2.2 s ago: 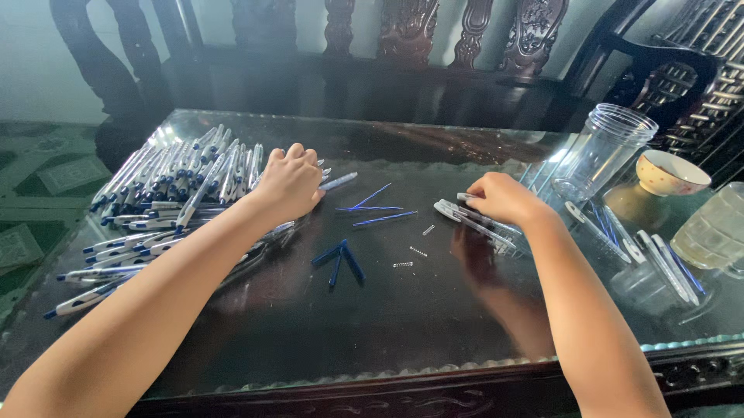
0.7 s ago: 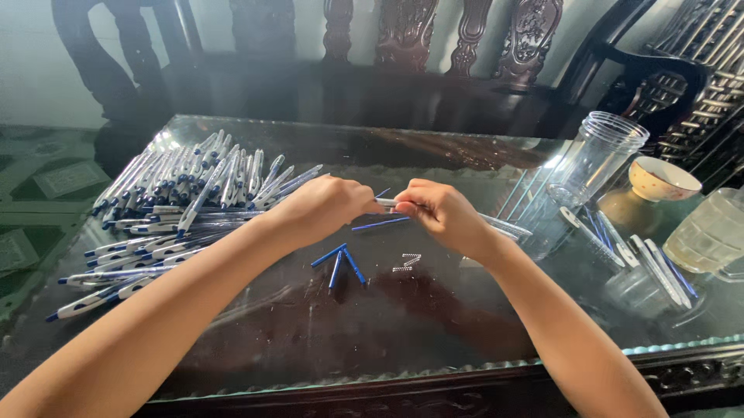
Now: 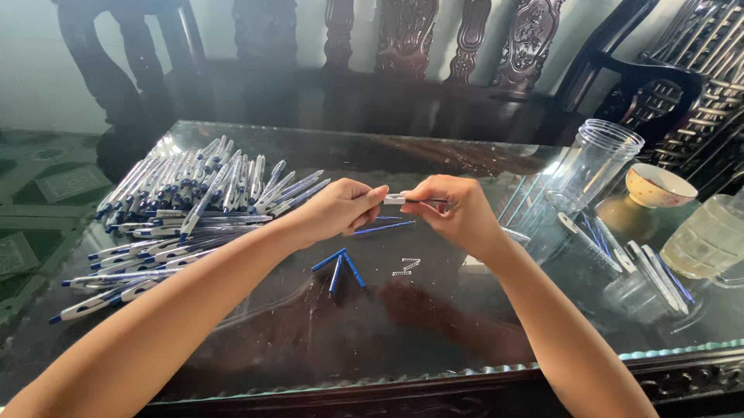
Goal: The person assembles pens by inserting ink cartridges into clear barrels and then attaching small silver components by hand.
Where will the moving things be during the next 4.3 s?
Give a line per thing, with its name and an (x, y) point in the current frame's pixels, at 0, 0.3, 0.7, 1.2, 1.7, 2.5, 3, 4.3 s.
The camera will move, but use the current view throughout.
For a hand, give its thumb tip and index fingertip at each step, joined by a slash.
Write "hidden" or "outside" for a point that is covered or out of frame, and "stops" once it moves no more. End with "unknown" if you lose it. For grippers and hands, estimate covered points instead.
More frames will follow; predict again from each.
clear pen with white clip: (405, 200) (424, 198) (433, 199) (435, 206) (434, 221) (449, 219) (458, 208) hidden
clear pen with white clip: hidden hidden (330, 201) (330, 201) (330, 201) (330, 201) (321, 205) (393, 207)
blue pen plunger: hidden (380, 192) (333, 202) (325, 259) (318, 259) stops
thin blue ink refill: hidden hidden (396, 191) (399, 200) (387, 218) (370, 213) stops
left hand: (382, 190)/(374, 222) (371, 178)/(357, 210) (319, 194)/(308, 216) (320, 255)/(297, 261) (366, 220)/(363, 234) (341, 205)/(336, 194) (305, 219)/(289, 209) (361, 199)/(346, 212)
right hand: (403, 208)/(401, 201) (416, 207)/(398, 185) (426, 204)/(401, 192) (431, 212)/(406, 204) (434, 231)/(403, 225) (460, 224)/(446, 219) (456, 204)/(457, 200) (408, 211)/(406, 219)

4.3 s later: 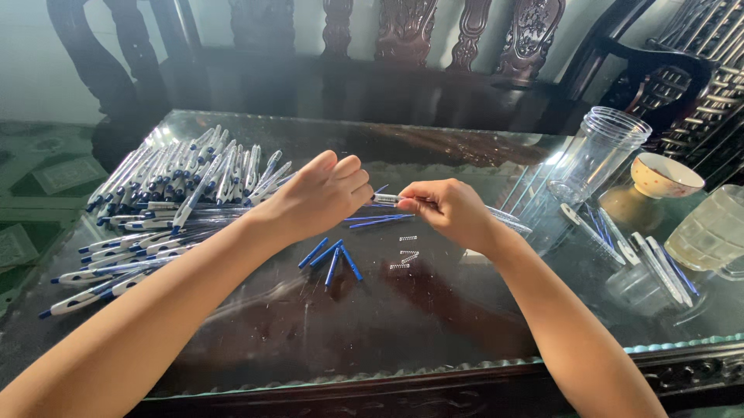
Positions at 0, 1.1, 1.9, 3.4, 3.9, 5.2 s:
clear pen with white clip: (387, 200) (422, 191) (434, 220) hidden hidden hidden
clear pen with white clip: hidden hidden hidden (357, 191) (389, 186) (388, 200)
thin blue ink refill: hidden (379, 177) (363, 192) (366, 225) stops
left hand: (356, 191)/(341, 204) (303, 248)/(300, 243) (338, 191)/(338, 197) (354, 197)/(355, 196) (336, 189)/(335, 185) (367, 187)/(336, 218)
right hand: (405, 203)/(403, 211) (434, 191)/(409, 187) (429, 229)/(410, 220) (392, 203)/(373, 193) (434, 170)/(428, 188) (405, 209)/(375, 191)

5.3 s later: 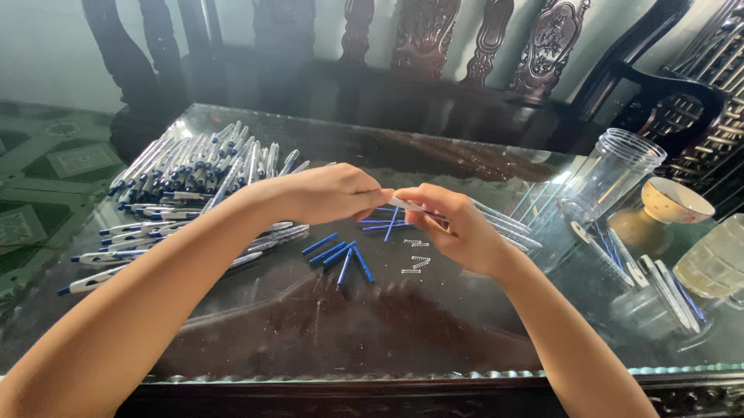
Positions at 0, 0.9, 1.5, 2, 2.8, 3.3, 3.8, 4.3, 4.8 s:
clear pen with white clip: (416, 209) (444, 203) (455, 226) (447, 206) (453, 206) (490, 204) hidden hidden hidden
thin blue ink refill: hidden (395, 191) (377, 202) (397, 202) hidden hidden hidden hidden hidden
left hand: (384, 191)/(356, 220) (349, 237)/(322, 224) (354, 202)/(349, 206) (373, 200)/(370, 203) (396, 214)/(383, 200) (394, 210)/(392, 205) (395, 202)/(402, 199) (372, 200)/(372, 197) (241, 234)/(247, 226)
right hand: (410, 216)/(387, 198) (439, 202)/(416, 198) (446, 238)/(434, 230) (432, 215)/(427, 208) (459, 223)/(453, 210) (484, 203)/(485, 192) (389, 232)/(397, 225) (418, 236)/(420, 240) (391, 185)/(397, 187)

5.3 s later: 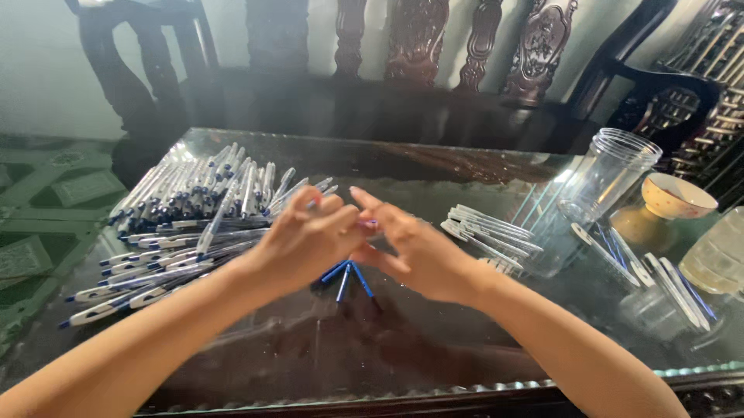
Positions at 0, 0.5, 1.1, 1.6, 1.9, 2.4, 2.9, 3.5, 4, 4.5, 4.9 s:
clear pen with white clip: (367, 224) (376, 227) (385, 243) (428, 216) (436, 215) (446, 215) (452, 234) (471, 206) hidden hidden hidden
clear pen with white clip: hidden hidden hidden hidden hidden hidden hidden (332, 195) (402, 216) (405, 215) (413, 222)
blue pen plunger: hidden hidden hidden (340, 223) (326, 246) (324, 250) (324, 250) (324, 250) hidden hidden hidden
left hand: (357, 237)/(348, 240) (359, 224)/(343, 228) (365, 244)/(343, 257) (327, 220)/(311, 241) (348, 259)/(309, 253) (390, 213)/(384, 211) (354, 200)/(345, 198) (315, 203)/(307, 196) (398, 209)/(382, 212) (387, 205)/(371, 212) (379, 214)/(369, 233)
right hand: (352, 256)/(353, 208) (391, 221)/(391, 235) (385, 249)/(367, 241) (420, 217)/(397, 212) (428, 218)/(408, 218) (433, 217)/(421, 224) (449, 246)/(441, 236) (473, 201)/(466, 200) (401, 229)/(397, 229) (413, 217)/(406, 219) (416, 229)/(388, 212)

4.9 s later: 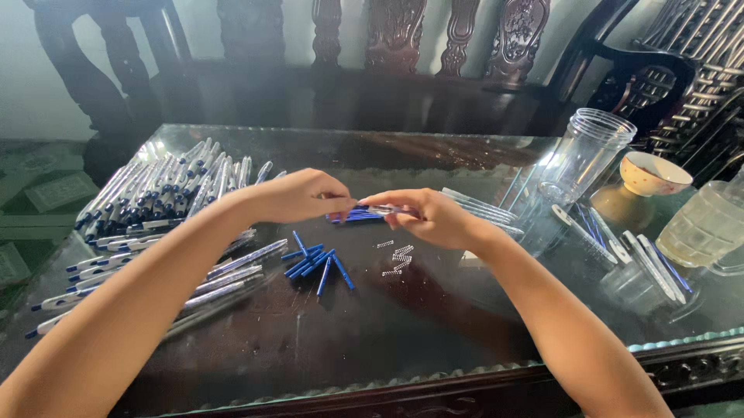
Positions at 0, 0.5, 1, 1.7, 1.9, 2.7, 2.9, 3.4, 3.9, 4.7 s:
clear pen with white clip: (389, 210) (423, 195) (406, 208) (437, 211) (438, 189) (455, 185) hidden hidden hidden hidden
clear pen with white clip: hidden hidden hidden (248, 257) (248, 257) (243, 261) (245, 254) (381, 215) (378, 189) (396, 204)
blue pen plunger: hidden (329, 235) (322, 232) (314, 228) (311, 232) (314, 240) (314, 240) hidden hidden hidden
left hand: (353, 203)/(345, 223) (313, 238)/(307, 242) (360, 206)/(357, 211) (328, 198)/(321, 192) (317, 219)/(309, 214) (253, 263)/(253, 248) (260, 251)/(258, 240) (342, 235)/(349, 226) (338, 189)/(339, 196) (359, 199)/(338, 229)
right hand: (393, 217)/(363, 201) (421, 199)/(397, 194) (408, 212)/(378, 208) (438, 221)/(422, 222) (447, 198)/(424, 193) (454, 178)/(446, 173) (452, 177)/(446, 171) (393, 196)/(380, 216) (411, 197)/(401, 208) (404, 210)/(374, 193)

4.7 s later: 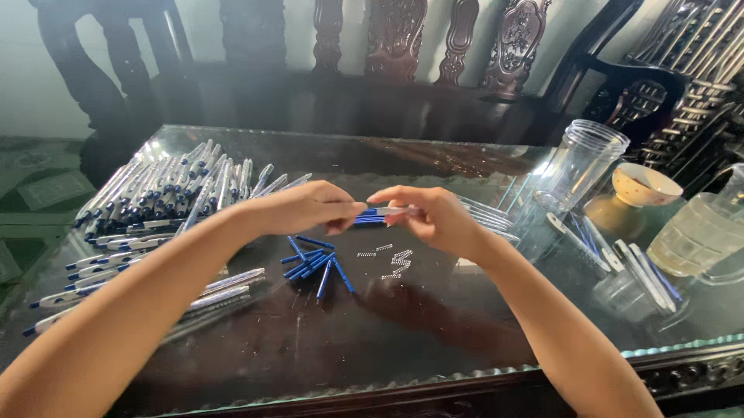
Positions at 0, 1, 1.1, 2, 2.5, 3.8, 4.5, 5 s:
clear pen with white clip: (395, 211) (422, 208) (418, 213) (434, 214) (452, 194) hidden hidden hidden
clear pen with white clip: (223, 283) (223, 283) (223, 283) (223, 283) (214, 290) (372, 189) (377, 187) (369, 210)
blue pen plunger: (367, 212) (336, 245) (333, 248) hidden hidden hidden hidden hidden
thin blue ink refill: hidden (367, 211) (367, 211) (361, 238) stops
left hand: (360, 206)/(339, 234) (343, 245)/(326, 231) (358, 227)/(354, 209) (310, 205)/(304, 202) (241, 287)/(244, 272) (334, 189)/(316, 192) (342, 193)/(324, 192) (331, 205)/(322, 212)
right hand: (403, 217)/(374, 200) (409, 215)/(390, 216) (406, 218)/(387, 219) (435, 222)/(427, 217) (455, 198)/(450, 191) (417, 188)/(410, 194) (420, 181)/(415, 192) (387, 213)/(385, 212)

